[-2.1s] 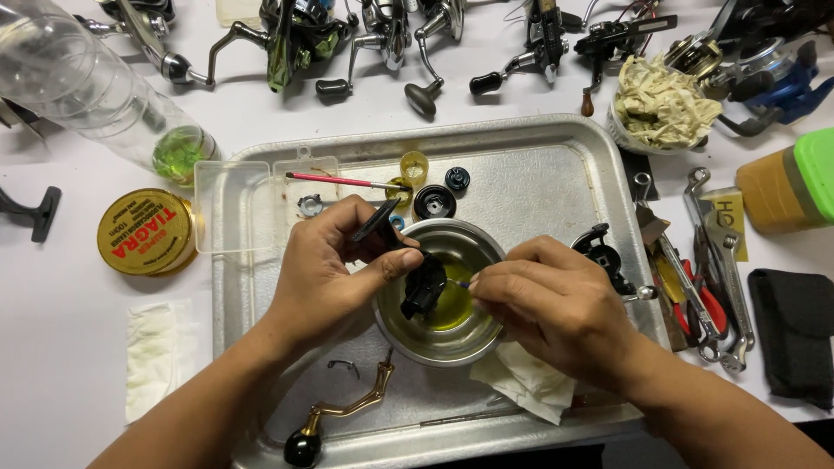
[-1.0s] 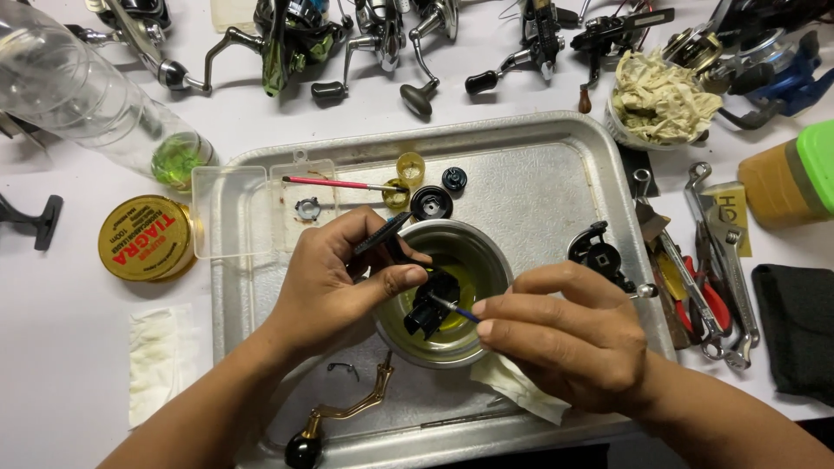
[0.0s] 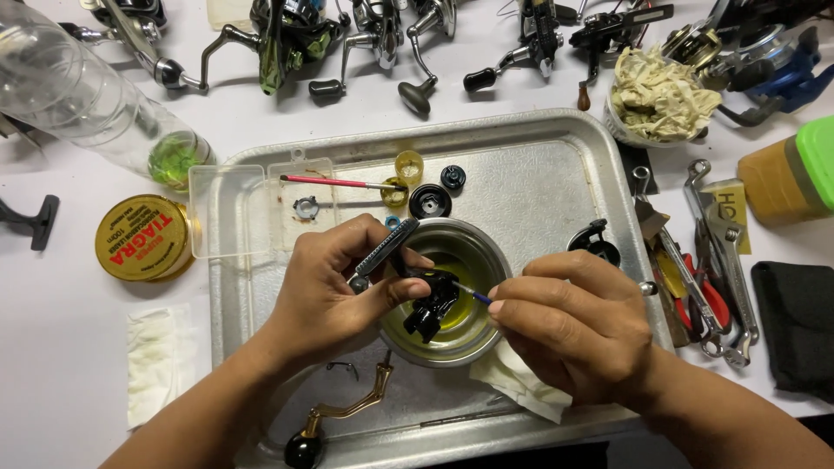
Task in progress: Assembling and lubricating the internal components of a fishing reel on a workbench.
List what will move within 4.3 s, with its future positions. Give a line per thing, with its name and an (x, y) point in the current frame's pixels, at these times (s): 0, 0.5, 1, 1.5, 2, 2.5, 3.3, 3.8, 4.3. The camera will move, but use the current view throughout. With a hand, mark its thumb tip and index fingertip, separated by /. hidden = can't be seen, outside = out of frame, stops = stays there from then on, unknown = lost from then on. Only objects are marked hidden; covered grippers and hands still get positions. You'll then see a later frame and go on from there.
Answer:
black fishing reel body: (427, 283) (427, 279) (424, 268) (420, 280) (416, 296) (418, 293) (409, 282) stops
small blue-handled brush: (481, 297) (483, 301) (497, 313) (497, 298) (486, 295) (469, 288) (460, 304) (462, 313) (468, 311)
left hand: (427, 286)/(411, 270) (423, 282)/(405, 265) (408, 265)/(390, 248) (435, 289)/(405, 276) (437, 282)/(392, 269) (436, 264)/(401, 266) (423, 253)/(416, 250) stops
right hand: (502, 317)/(495, 307) (505, 316)/(504, 306) (522, 336)/(522, 322) (515, 306)/(520, 303) (496, 303)/(503, 300) (481, 302)/(482, 294) (464, 320)/(475, 304) (495, 343)/(473, 323) (489, 338)/(477, 323)

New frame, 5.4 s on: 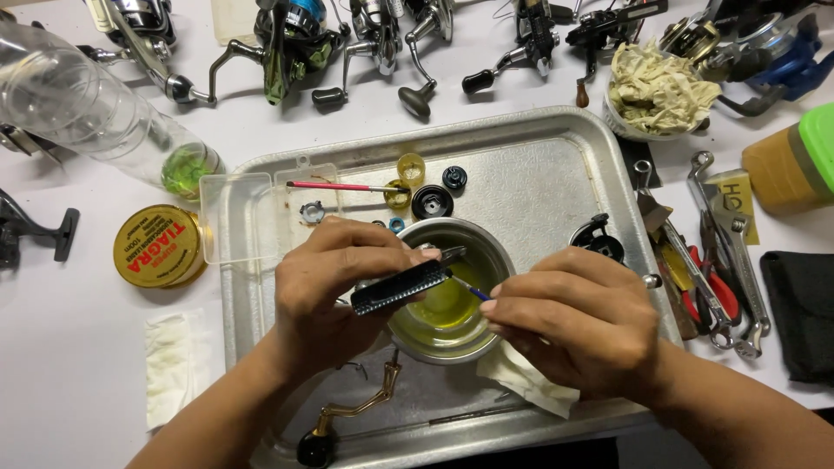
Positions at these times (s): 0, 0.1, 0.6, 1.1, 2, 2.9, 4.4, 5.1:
black fishing reel body: (412, 278) (410, 275) (425, 287) (426, 288) (430, 266) (428, 270) (427, 273) (428, 278)
small blue-handled brush: (478, 293) (484, 293) (488, 298) (485, 302) (475, 308) (476, 282) (469, 313) (483, 290)
left hand: (427, 276)/(415, 262) (427, 283)/(411, 259) (435, 285)/(426, 278) (432, 283)/(435, 270) (426, 269)/(403, 255) (424, 265)/(406, 254) (422, 258)/(403, 251) (420, 258)/(403, 256)
right hand: (492, 323)/(489, 307) (509, 322)/(501, 305) (516, 324)/(500, 310) (518, 333)/(498, 315) (511, 342)/(488, 320) (486, 298)/(489, 284) (505, 342)/(483, 326) (504, 310)/(494, 301)

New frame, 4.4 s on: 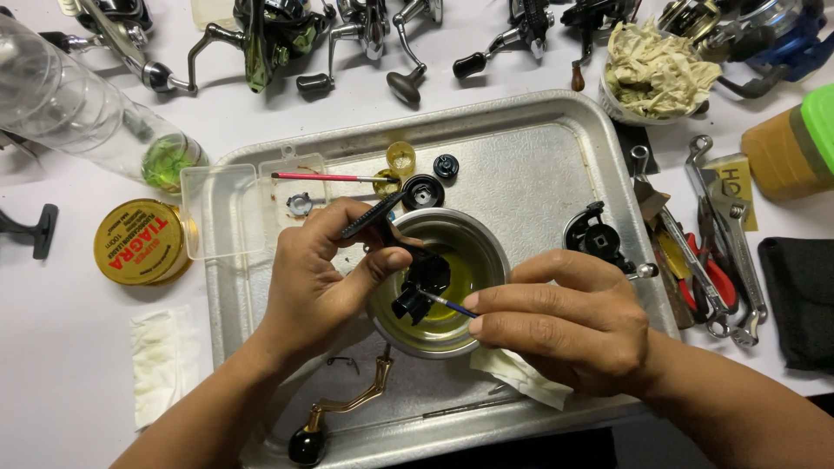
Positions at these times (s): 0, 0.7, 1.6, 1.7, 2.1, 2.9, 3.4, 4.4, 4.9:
black fishing reel body: (416, 266) (417, 270) (419, 268) (412, 270) (428, 297) (433, 285) (407, 262) (403, 262) (406, 269)
small blue-handled brush: (457, 307) (472, 283) (478, 284) (480, 284) (470, 279) (465, 280) (453, 279) (455, 277) (461, 285)
left hand: (410, 250)/(391, 243) (409, 250)/(391, 249) (413, 266)/(408, 247) (427, 280)/(414, 258) (436, 286)/(426, 281) (439, 286)/(421, 272) (427, 266)/(405, 240) (425, 268)/(403, 237) (407, 253)/(397, 230)
right hand: (495, 337)/(472, 321) (494, 304)/(484, 294) (500, 302)/(492, 292) (501, 297)/(496, 290) (487, 302)/(480, 286) (477, 296)/(475, 280) (470, 299)/(462, 282) (470, 286)/(470, 276) (474, 297)/(476, 286)

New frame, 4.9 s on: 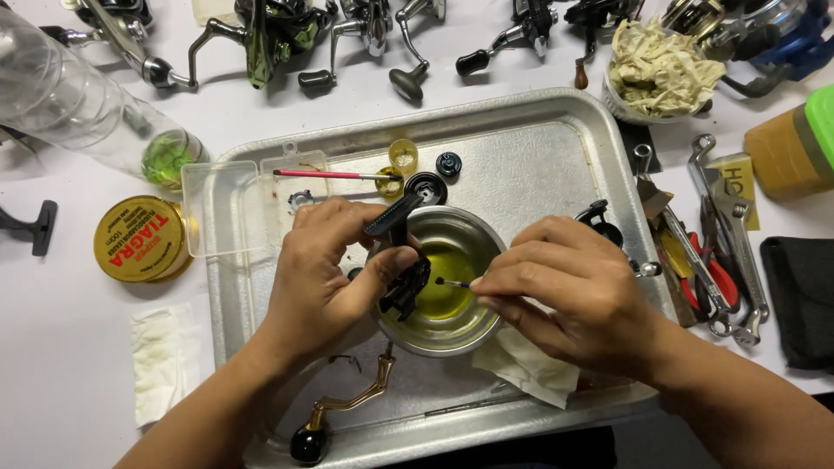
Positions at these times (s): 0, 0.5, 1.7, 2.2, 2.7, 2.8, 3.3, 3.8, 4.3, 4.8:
small blue-handled brush: (464, 284) (466, 294) (454, 309) (465, 291) (465, 300) (466, 304) (464, 300) (459, 304) (465, 287) (465, 291)
right hand: (477, 297)/(479, 285) (495, 317)/(482, 300) (484, 338)/(463, 319) (491, 321)/(480, 303) (491, 319)/(481, 305) (494, 325)/(483, 307) (489, 321)/(479, 310) (488, 328)/(473, 309) (490, 312)/(476, 295) (493, 318)/(478, 300)

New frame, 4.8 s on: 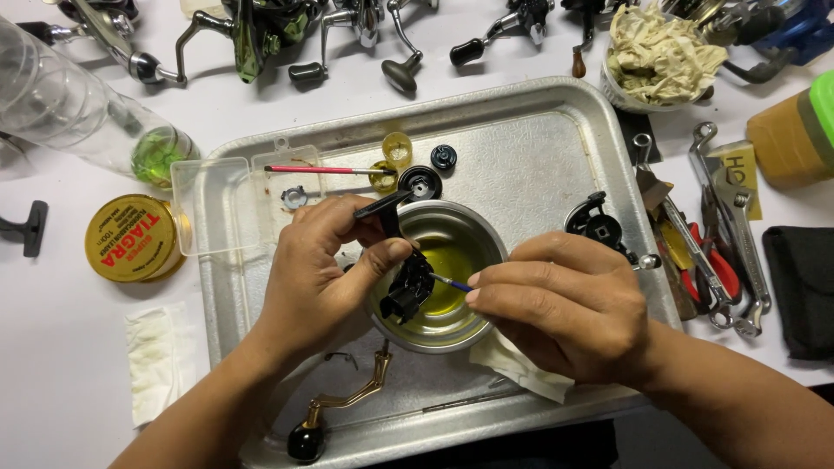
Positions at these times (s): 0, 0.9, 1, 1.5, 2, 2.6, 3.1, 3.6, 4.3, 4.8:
small blue-handled brush: (460, 287) (451, 299) (452, 305) (469, 287) (471, 284) (449, 300) (454, 285) (460, 293) (469, 287) (466, 275)
left hand: (407, 243)/(395, 230) (405, 238)/(403, 231) (405, 238)/(403, 226) (401, 235)/(400, 221) (401, 235)/(404, 217) (407, 238)/(410, 220) (406, 237)/(402, 225) (405, 239)/(401, 230) (407, 239)/(397, 224) (415, 239)/(381, 249)
right hand: (488, 313)/(473, 295) (489, 328)/(463, 309) (482, 337)/(463, 314) (491, 309)/(482, 292) (491, 293)/(491, 286) (478, 328)/(461, 309) (494, 323)/(466, 300) (488, 323)/(469, 307) (493, 300)/(483, 290) (477, 278)/(479, 272)

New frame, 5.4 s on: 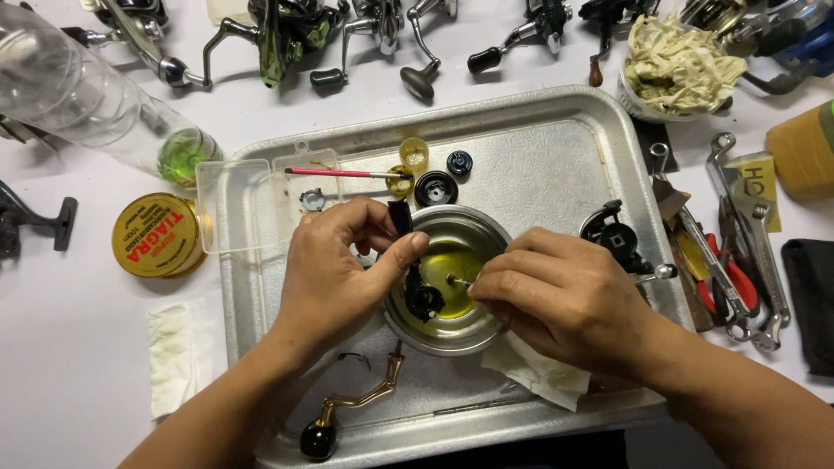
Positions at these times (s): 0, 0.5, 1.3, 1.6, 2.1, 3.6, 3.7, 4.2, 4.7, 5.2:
black fishing reel body: (413, 272) (416, 262) (418, 282) (421, 284) (423, 283) (422, 281) (423, 279) (423, 252) (430, 255) (435, 261)
small blue-handled brush: (464, 283) (482, 275) (502, 320) (471, 321) (460, 326) (471, 325) (493, 320) (476, 273) (491, 301) (483, 306)
left hand: (427, 238)/(400, 249) (418, 235)/(393, 244) (432, 249)/(401, 242) (436, 252)/(402, 249) (438, 255)/(406, 252) (437, 255)/(407, 247) (436, 252)/(406, 247) (417, 237)/(409, 222) (423, 249)/(409, 238) (428, 255)/(414, 245)
right hand: (478, 296)/(476, 287) (482, 282)/(491, 273) (508, 333)/(526, 323) (483, 346)/(497, 337) (486, 354)/(478, 346) (485, 352)/(495, 341) (509, 342)/(519, 333) (482, 288)/(490, 288) (499, 321)/(509, 305) (495, 324)/(504, 317)

